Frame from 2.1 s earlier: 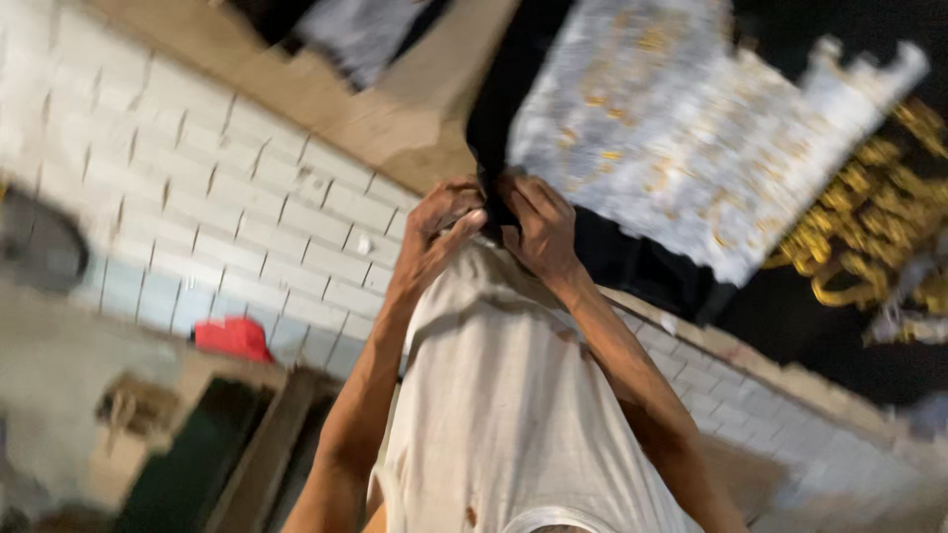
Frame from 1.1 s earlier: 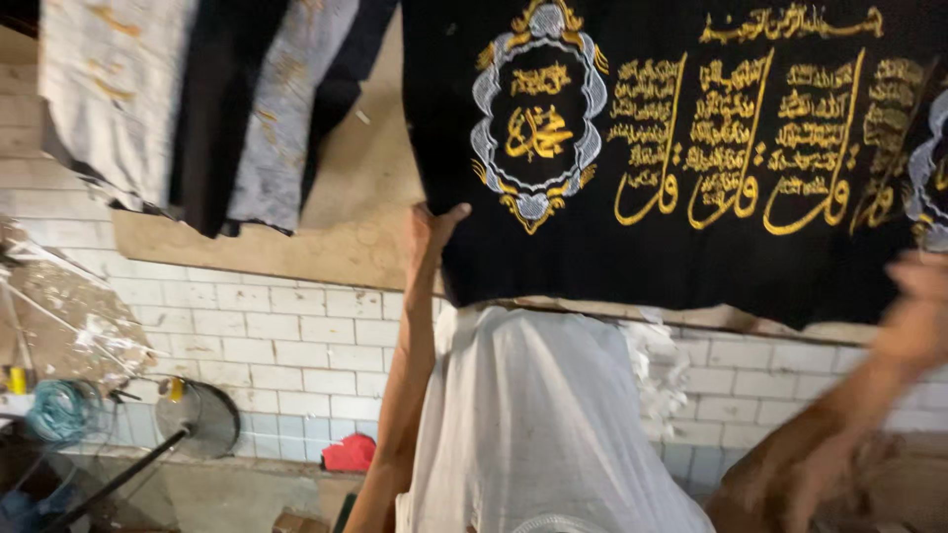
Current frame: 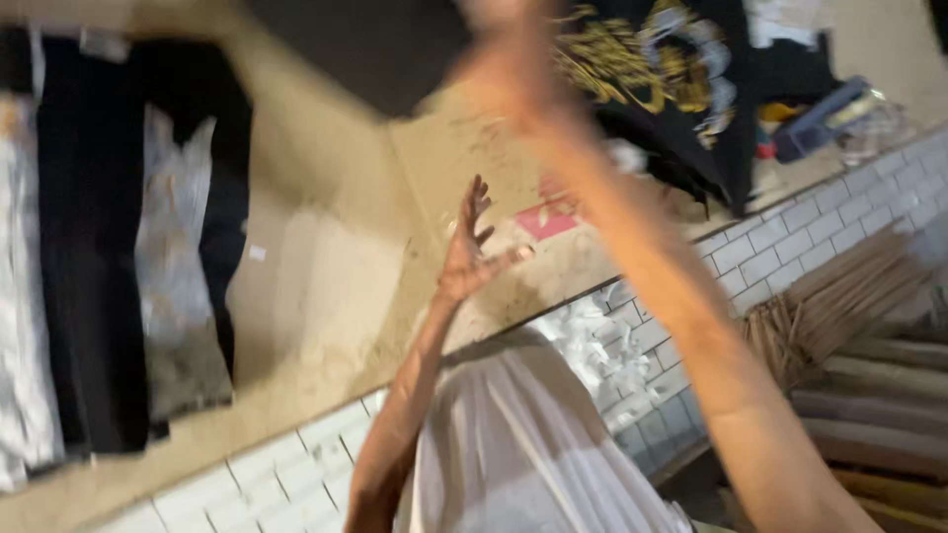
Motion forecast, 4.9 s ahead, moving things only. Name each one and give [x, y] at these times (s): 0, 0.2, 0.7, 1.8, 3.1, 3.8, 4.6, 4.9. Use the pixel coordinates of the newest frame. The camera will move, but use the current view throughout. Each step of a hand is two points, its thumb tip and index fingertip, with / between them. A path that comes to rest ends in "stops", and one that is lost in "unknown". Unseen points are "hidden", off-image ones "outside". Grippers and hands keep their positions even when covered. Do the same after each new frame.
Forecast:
black cloth with gold calligraphy embroidery: [578, 59] [411, 96] [394, 168] [570, 167] [538, 132] stops
left hand: [518, 258]/[475, 189] [477, 303]/[441, 257] [391, 306]/[336, 288] [488, 290]/[498, 266] [558, 268]/[557, 220] [563, 142]/[544, 93] [592, 118]/[563, 54] [592, 121]/[573, 67]
right hand: [428, 40]/outside [166, 256]/[107, 207] [345, 146]/[329, 114] [531, 288]/[534, 243] [632, 240]/[654, 214] [588, 102]/[598, 57] [660, 309]/[663, 309] [677, 382]/[676, 375]

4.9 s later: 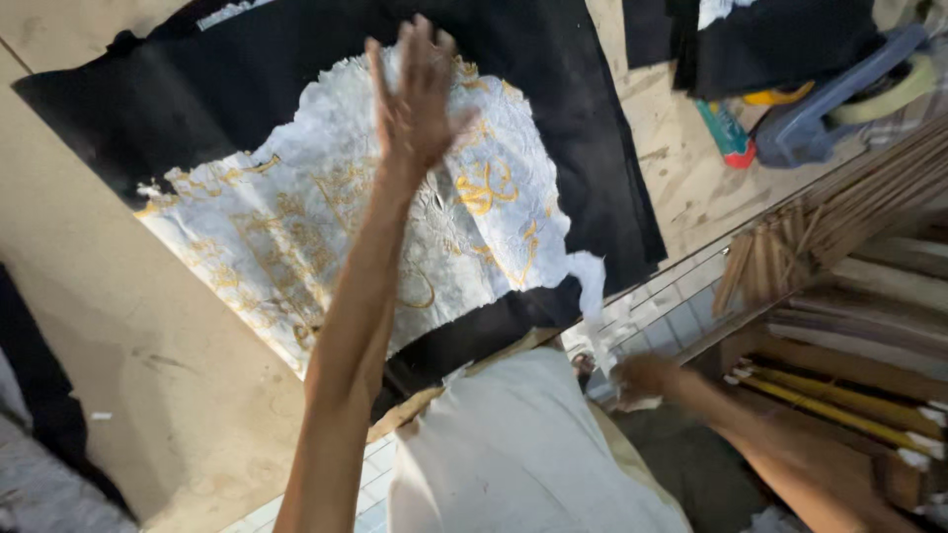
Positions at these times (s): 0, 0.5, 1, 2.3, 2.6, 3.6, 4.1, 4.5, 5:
left hand: [490, 113]/[451, 31] [555, 197]/[561, 145] [570, 197]/[569, 133] [528, 297]/[518, 223] [420, 234]/[380, 194] [361, 202]/[238, 135] [359, 203]/[239, 133] [358, 197]/[248, 132] [438, 193]/[420, 137]
right hand: [616, 390]/[621, 374] [534, 232]/[562, 214] [528, 277]/[541, 278] [678, 327]/[675, 310] [496, 268]/[492, 242] [371, 127]/[387, 124] outside [600, 265]/[607, 250] [436, 183]/[456, 147]

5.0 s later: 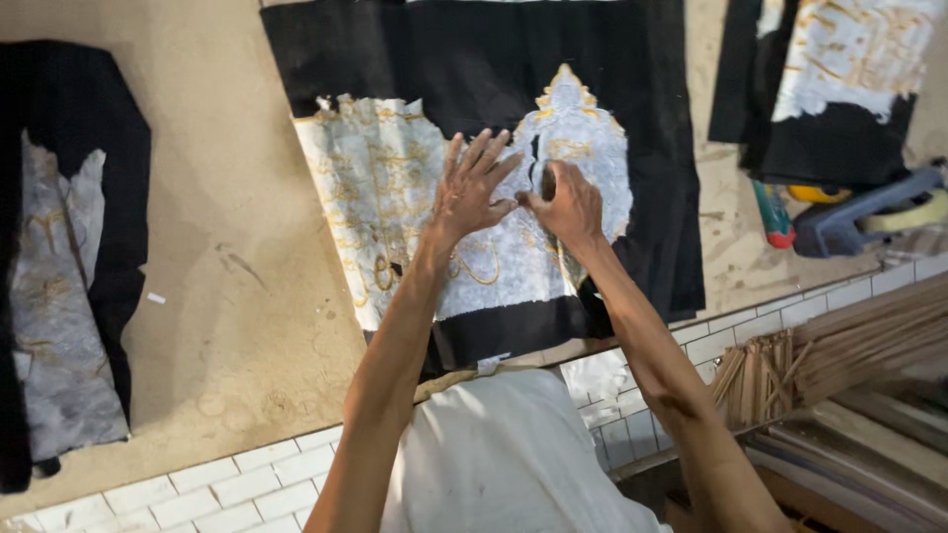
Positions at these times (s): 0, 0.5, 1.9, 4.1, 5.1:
black cloth with gold calligraphy embroidery: [489, 178] [489, 178] [489, 178] [212, 270] [185, 281]
left hand: [519, 206]/[523, 154] [516, 211]/[524, 162] [502, 228]/[493, 176] [134, 384]/[67, 377] [448, 348]/[431, 266]
right hand: [523, 195]/[551, 170] [533, 195]/[559, 196] [648, 209]/[648, 190] [503, 340]/[495, 299] [457, 299]/[458, 282]

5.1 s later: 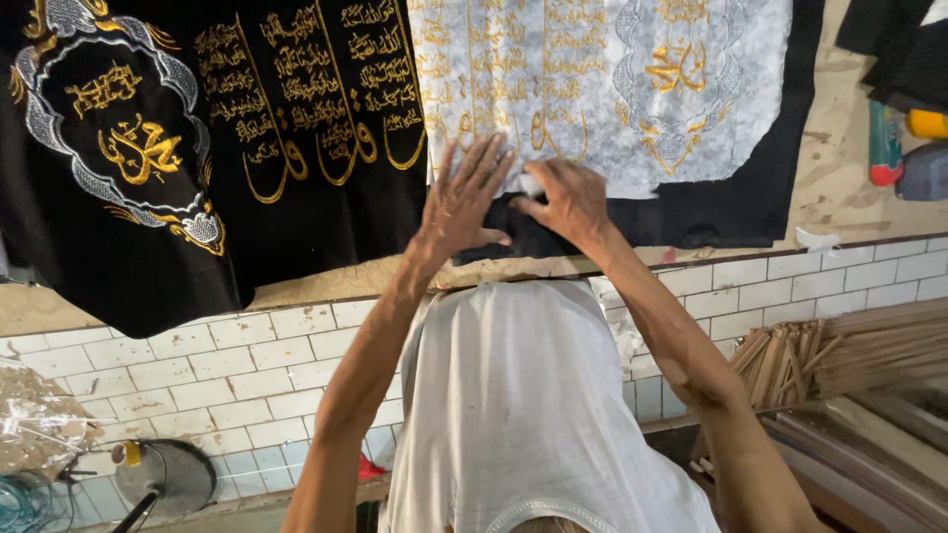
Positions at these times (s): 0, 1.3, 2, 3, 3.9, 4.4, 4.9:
large torn piece of white backing paper: hidden hidden outside outside outside [869, 22] outside
left hand: [508, 246]/[508, 153] [572, 231]/[575, 162] [551, 150]/[537, 92] [520, 32]/outside [602, 72]/outside [599, 72]/outside [677, 22]/outside
right hand: [529, 193]/[534, 173] [647, 187]/[657, 179] [696, 225]/[711, 205] [607, 45]/[611, 44] [617, 29]/[634, 11] outside/[841, 1] outside

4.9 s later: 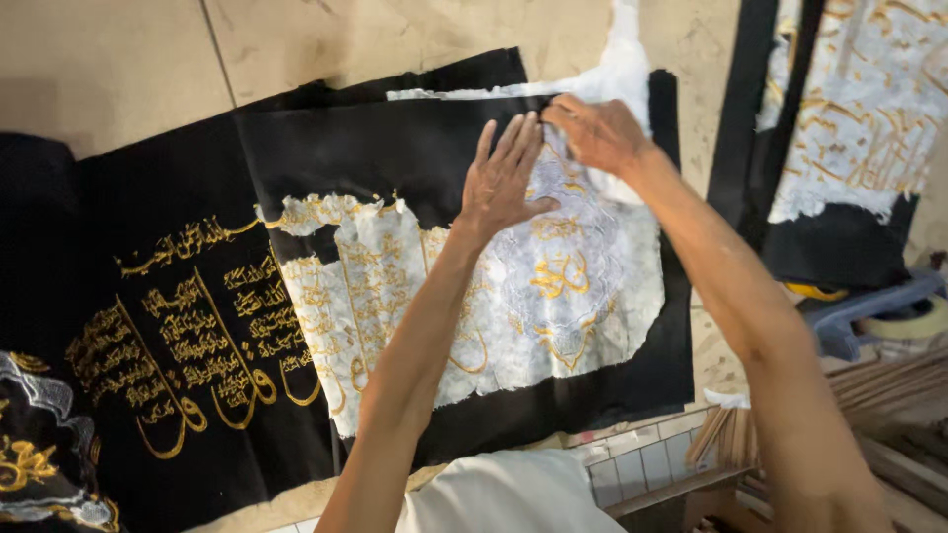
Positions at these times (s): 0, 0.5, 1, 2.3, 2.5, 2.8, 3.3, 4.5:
large torn piece of white backing paper: [619, 133] [620, 127] [625, 128] [674, 263] [665, 388] [675, 270] [662, 248] [640, 346]
left hand: [558, 208]/[539, 129] [564, 209]/[542, 122] [564, 208]/[541, 117] [606, 226]/[640, 114] [602, 215]/[640, 117] [609, 174]/[638, 132] [624, 154]/[646, 130] [622, 265]/[639, 213]
right hand: [569, 132]/[546, 118] [574, 131]/[555, 124] [580, 141]/[589, 143] [639, 268]/[631, 259] [618, 376]/[631, 377] [608, 249]/[631, 225] [599, 202]/[619, 185] [602, 290]/[610, 275]

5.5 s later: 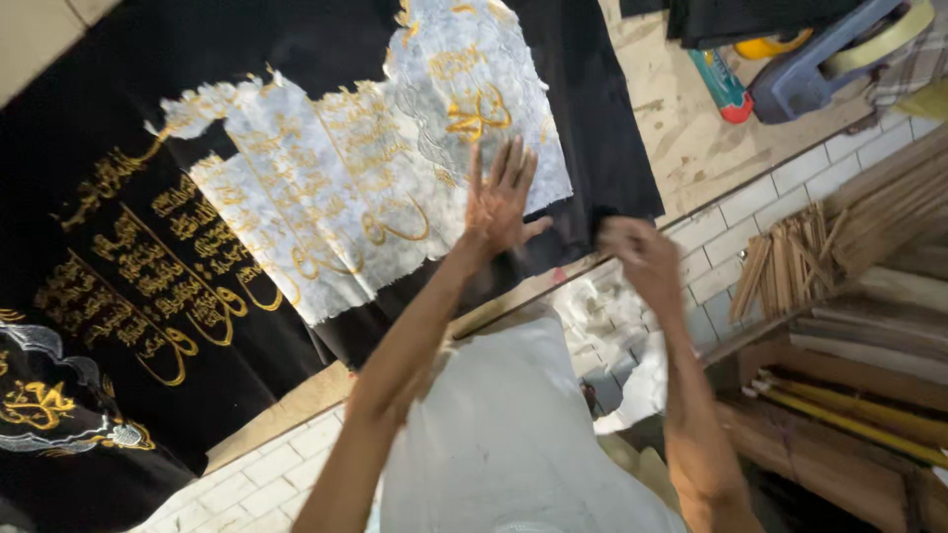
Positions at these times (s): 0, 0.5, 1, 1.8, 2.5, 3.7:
black cloth with gold calligraphy embroidery: [385, 155] [385, 155] [385, 155] [385, 155] [385, 155] [115, 331]
left hand: [548, 217]/[531, 152] [532, 181]/[532, 161] [566, 132]/[574, 84] [551, 142]/[548, 89] [560, 262]/[547, 206] [67, 477]/[6, 527]
right hand: [615, 247]/[614, 234] [560, 164]/[548, 170] [549, 162]/[555, 164] [652, 336]/[656, 300] [592, 214]/[597, 209] [465, 223]/[463, 211]

